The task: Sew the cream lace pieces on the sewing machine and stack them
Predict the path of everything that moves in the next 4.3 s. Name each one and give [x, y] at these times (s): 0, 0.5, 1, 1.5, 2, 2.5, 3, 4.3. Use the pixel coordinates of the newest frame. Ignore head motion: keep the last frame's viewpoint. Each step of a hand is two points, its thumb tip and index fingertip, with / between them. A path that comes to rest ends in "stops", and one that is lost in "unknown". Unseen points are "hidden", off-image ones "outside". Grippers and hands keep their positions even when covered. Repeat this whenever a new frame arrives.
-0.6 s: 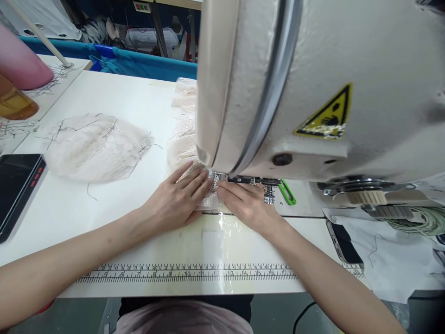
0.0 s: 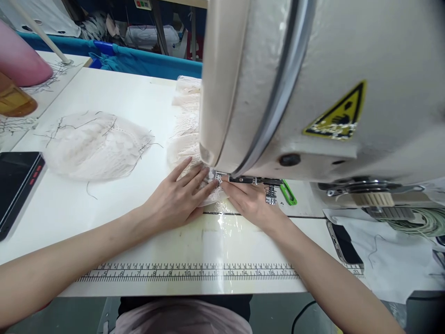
left hand: [206, 200]/[217, 182] [204, 195]/[216, 188] [202, 190]/[207, 190] [203, 203]/[200, 203] [205, 203]/[198, 205] [206, 204]/[197, 211] [206, 207]/[213, 191] [203, 204]/[215, 181]
right hand: [231, 189]/[221, 185] [231, 185]/[221, 182] [227, 190]/[216, 190] [217, 207]/[212, 212] [214, 211]/[217, 215] [212, 212]/[213, 214] [214, 211]/[211, 215] [221, 204]/[216, 210]

